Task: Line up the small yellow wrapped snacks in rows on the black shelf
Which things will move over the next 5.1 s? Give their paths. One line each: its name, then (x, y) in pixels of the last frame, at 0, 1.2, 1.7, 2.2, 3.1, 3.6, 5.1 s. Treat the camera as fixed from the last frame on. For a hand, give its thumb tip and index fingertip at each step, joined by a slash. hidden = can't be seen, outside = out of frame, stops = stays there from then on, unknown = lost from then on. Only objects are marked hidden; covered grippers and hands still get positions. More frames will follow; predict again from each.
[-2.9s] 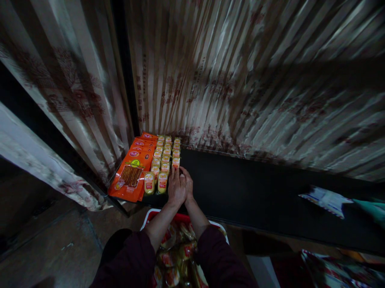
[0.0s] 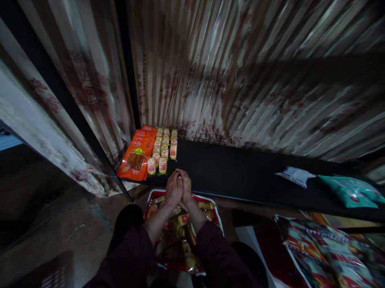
small yellow wrapped snack with red label: hidden hidden hidden hidden hidden (175, 223) (185, 216)
left hand: (178, 178)/(181, 172) (172, 224)/(175, 218) (165, 229)/(168, 221) (162, 230)/(166, 223) (168, 230)/(169, 221) (169, 226)/(173, 222) (184, 226)/(182, 220)

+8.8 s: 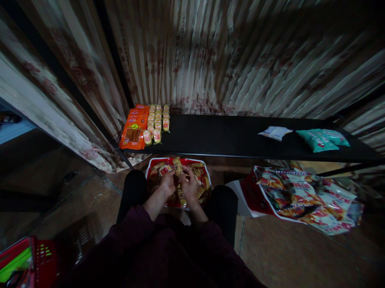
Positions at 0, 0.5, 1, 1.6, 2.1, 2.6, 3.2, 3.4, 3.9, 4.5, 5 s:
small yellow wrapped snack with red label: (177, 166) (178, 164) (178, 165) (177, 160) (173, 153) (172, 142) (171, 132) (169, 131) (167, 127) stops
left hand: (177, 170)/(178, 170) (181, 172)/(177, 169) (177, 169)/(175, 169) (172, 169)/(174, 163) (168, 163)/(171, 156) (169, 152)/(171, 144) (171, 138)/(171, 134) (171, 135)/(170, 132) stops
right hand: (183, 173)/(182, 167) (183, 174)/(181, 169) (181, 173)/(179, 169) (178, 166)/(177, 160) (174, 158)/(174, 153) (174, 148)/(175, 143) (171, 138)/(172, 136) (171, 136)/(172, 133) (169, 132)/(167, 128) (169, 131)/(165, 126) (170, 132)/(169, 128)

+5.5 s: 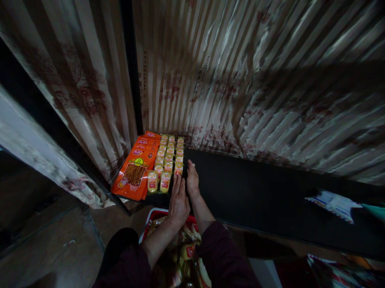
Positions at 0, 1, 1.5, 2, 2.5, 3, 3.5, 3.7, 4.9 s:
left hand: (183, 194)/(185, 178) (181, 192)/(182, 175) (181, 191)/(182, 174) (181, 192)/(183, 174) (180, 192)/(182, 177) (182, 190)/(183, 178) (178, 208)/(185, 194) (180, 225)/(187, 209) (161, 277)/(166, 266)
right hand: (193, 165)/(188, 160) (191, 152)/(187, 150) (191, 148)/(186, 145) unknown

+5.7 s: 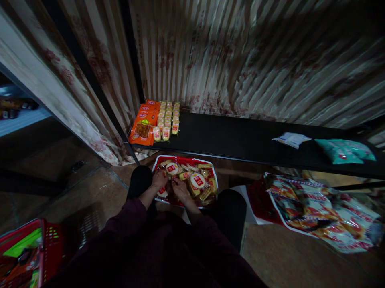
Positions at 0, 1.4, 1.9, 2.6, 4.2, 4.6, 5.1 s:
left hand: (166, 177)/(165, 172) (178, 174)/(176, 173) (178, 170)/(176, 170) (179, 172)/(178, 170) (180, 173)/(179, 171) (179, 173)/(179, 170) (182, 174)/(180, 173)
right hand: (171, 181)/(169, 180) (182, 178)/(183, 174) unknown

